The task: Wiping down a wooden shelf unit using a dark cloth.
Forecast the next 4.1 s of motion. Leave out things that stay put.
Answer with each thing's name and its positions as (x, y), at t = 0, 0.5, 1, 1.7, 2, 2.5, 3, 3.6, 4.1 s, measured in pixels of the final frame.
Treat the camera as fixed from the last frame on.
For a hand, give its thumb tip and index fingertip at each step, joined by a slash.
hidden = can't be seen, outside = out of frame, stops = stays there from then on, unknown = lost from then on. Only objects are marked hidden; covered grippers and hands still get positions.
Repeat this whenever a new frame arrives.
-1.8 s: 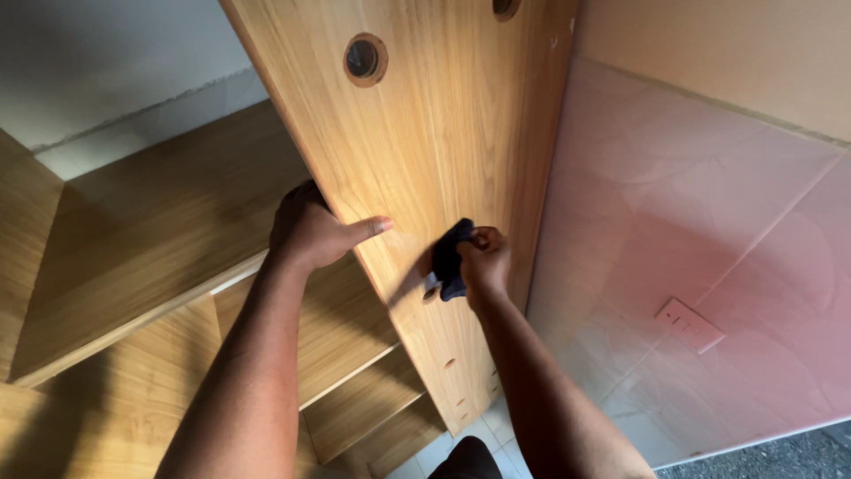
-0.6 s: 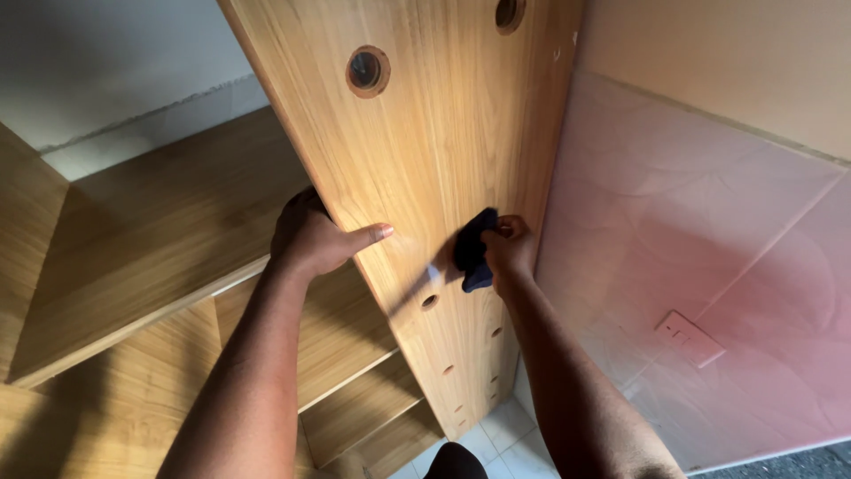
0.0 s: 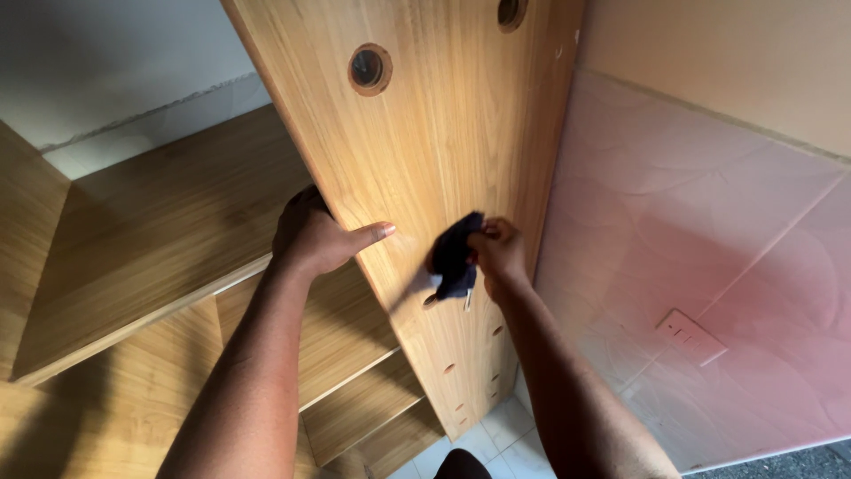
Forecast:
dark navy cloth: (456, 255) (450, 256) (454, 264) (462, 253) (438, 284) (409, 299) (387, 283) (374, 277) (381, 264)
left hand: (391, 231)/(366, 203) (390, 230)/(366, 205) (389, 231)/(365, 206) (391, 229)/(365, 208) (389, 231)/(364, 209) (387, 230)/(364, 205) (379, 223)/(358, 203) (368, 204)/(353, 207) (361, 194)/(348, 188)
right hand: (471, 239)/(477, 227) (462, 239)/(469, 229) (467, 252)/(473, 241) (475, 241)/(481, 233) (447, 276)/(456, 267) (416, 291)/(425, 281) (398, 271)/(405, 259) (386, 263)/(394, 254) (393, 248)/(405, 243)

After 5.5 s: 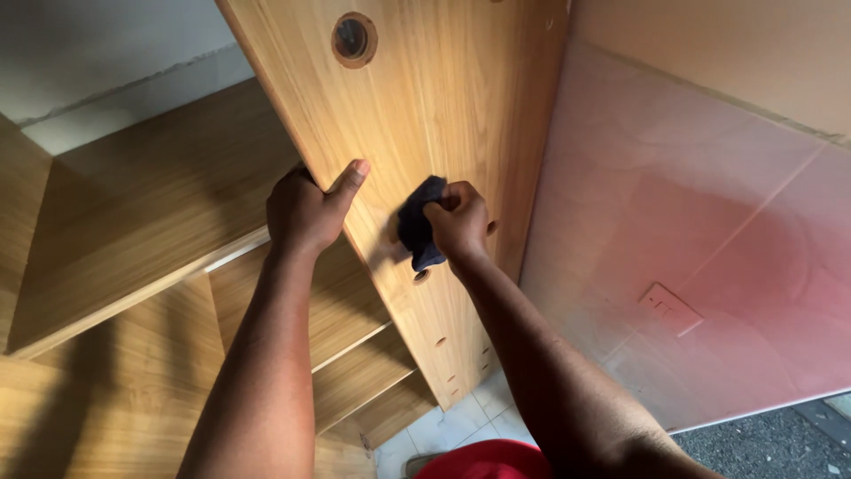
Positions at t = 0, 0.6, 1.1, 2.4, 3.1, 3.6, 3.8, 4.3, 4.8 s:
dark navy cloth: (419, 224) (431, 211) (429, 206) (469, 214) (478, 180) (493, 167) (493, 191) (511, 179) (537, 135)
right hand: (431, 205)/(438, 195) (444, 197)/(453, 184) (444, 191)/(452, 179) (486, 201)/(491, 188) (492, 165)/(501, 150) (510, 147)/(515, 136) (509, 167)/(517, 164) (528, 160)/(535, 150) (554, 124)/(558, 102)

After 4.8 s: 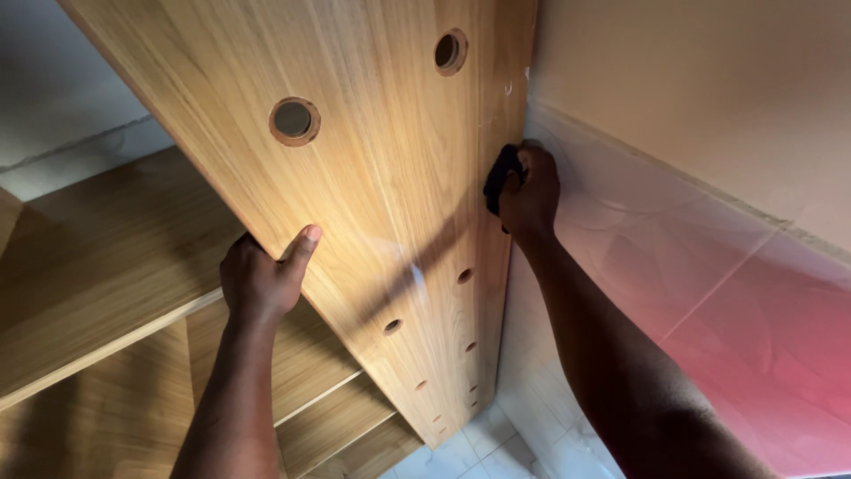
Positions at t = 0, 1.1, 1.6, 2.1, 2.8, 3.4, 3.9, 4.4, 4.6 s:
dark navy cloth: (500, 182) (430, 270) (420, 244) (386, 247) (336, 300) (318, 288) (302, 284) (297, 287) (302, 298)
left hand: (318, 231)/(297, 226) (317, 232)/(298, 234) (311, 232)/(291, 228) (300, 234)/(284, 237) (284, 230)/(288, 235) (245, 222)/(291, 229) (251, 216)/(293, 220) stops
right hand: (517, 172)/(520, 151) (447, 259)/(453, 242) (437, 228)/(447, 214) (399, 239)/(408, 221) (348, 291)/(353, 278) (334, 285)/(336, 271) (318, 286)/(321, 271) (311, 291)/(317, 275) (309, 305)/(317, 288)

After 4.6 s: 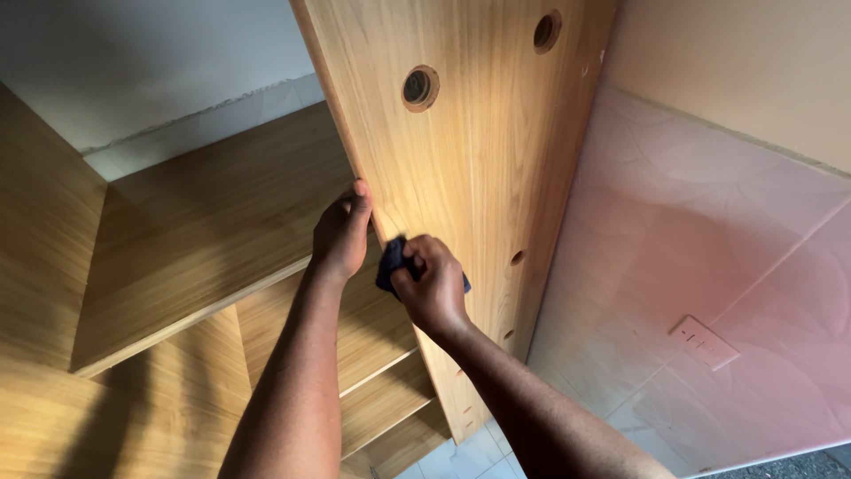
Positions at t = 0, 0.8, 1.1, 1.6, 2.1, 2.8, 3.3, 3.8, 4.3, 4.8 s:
dark navy cloth: (396, 265) (399, 261) (414, 293) (417, 296) (418, 285) (423, 249) (423, 239) (425, 241) (425, 245) (422, 249)
left hand: (363, 185)/(376, 197) (360, 186)/(377, 198) (362, 181)/(375, 208) (362, 181)/(375, 193) (359, 182)/(375, 198) (364, 184)/(375, 204) (363, 183)/(373, 210) stops
right hand: (402, 272)/(411, 255) (408, 265)/(416, 251) (413, 298)/(422, 286) (420, 295)/(428, 284) (427, 280)/(434, 270) (436, 246)/(442, 235) (437, 237)/(442, 225) (439, 238)/(444, 226) (438, 242)/(445, 231) (435, 245)/(442, 234)

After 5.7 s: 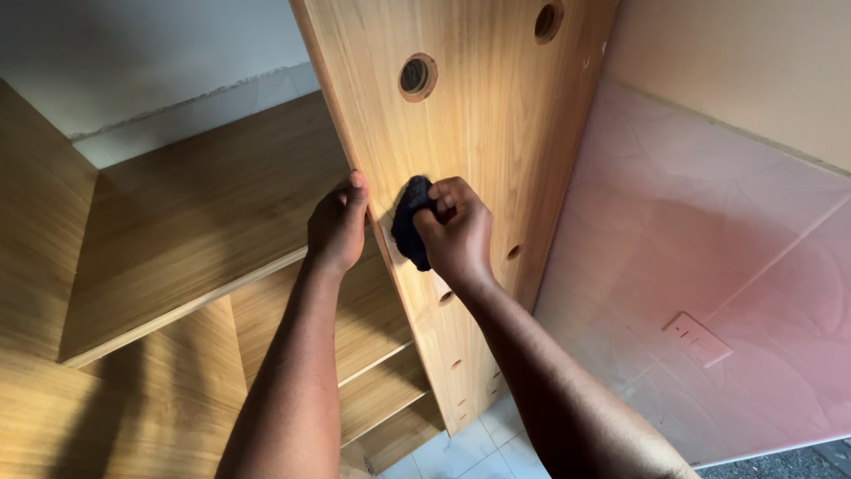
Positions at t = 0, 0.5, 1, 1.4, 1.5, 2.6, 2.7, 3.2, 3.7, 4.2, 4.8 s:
dark navy cloth: (411, 221) (387, 230) (391, 234) (437, 234) (436, 243) (427, 286) (432, 287) (429, 298) (426, 300) (420, 275) (451, 263)
left hand: (360, 177)/(369, 200) (359, 176)/(366, 211) (359, 178)/(366, 214) (360, 182)/(362, 216) (358, 181)/(366, 208) (423, 261)/(424, 247) (417, 257)/(418, 244) (407, 262)/(411, 264) (418, 278)/(406, 279) (411, 242)/(414, 258) (367, 209)/(367, 221)
right hand: (426, 217)/(432, 203) (406, 228)/(410, 212) (407, 233)/(408, 217) (458, 222)/(462, 212) (459, 231)/(463, 221) (433, 272)/(441, 244) (441, 273)/(448, 246) (448, 261)/(446, 256) (453, 253)/(447, 261) (411, 292)/(418, 249) (460, 254)/(468, 227)

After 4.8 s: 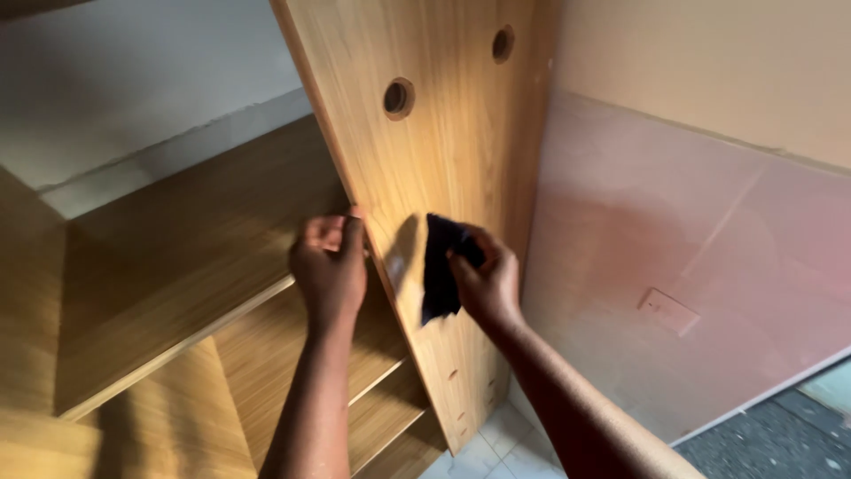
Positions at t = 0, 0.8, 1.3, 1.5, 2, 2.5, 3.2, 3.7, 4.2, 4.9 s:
dark navy cloth: (444, 265) (415, 227) (408, 233) (414, 262) (415, 260) (414, 258) (411, 241) (409, 239) (410, 238) (410, 268)
left hand: (362, 221)/(362, 234) (391, 199)/(377, 234) (389, 197)/(374, 239) (387, 195)/(377, 231) (388, 195)/(373, 239) (385, 196)/(371, 239) (387, 199)/(370, 244) (385, 197)/(373, 237) (384, 197)/(378, 223) (385, 195)/(376, 230)
right hand: (452, 255)/(456, 230) (416, 254)/(418, 225) (412, 259)/(412, 232) (411, 279)/(415, 258) (413, 280)/(416, 255) (411, 276)/(416, 252) (408, 263)/(414, 237) (408, 261)/(411, 235) (410, 258)/(412, 233) (404, 283)/(411, 260)

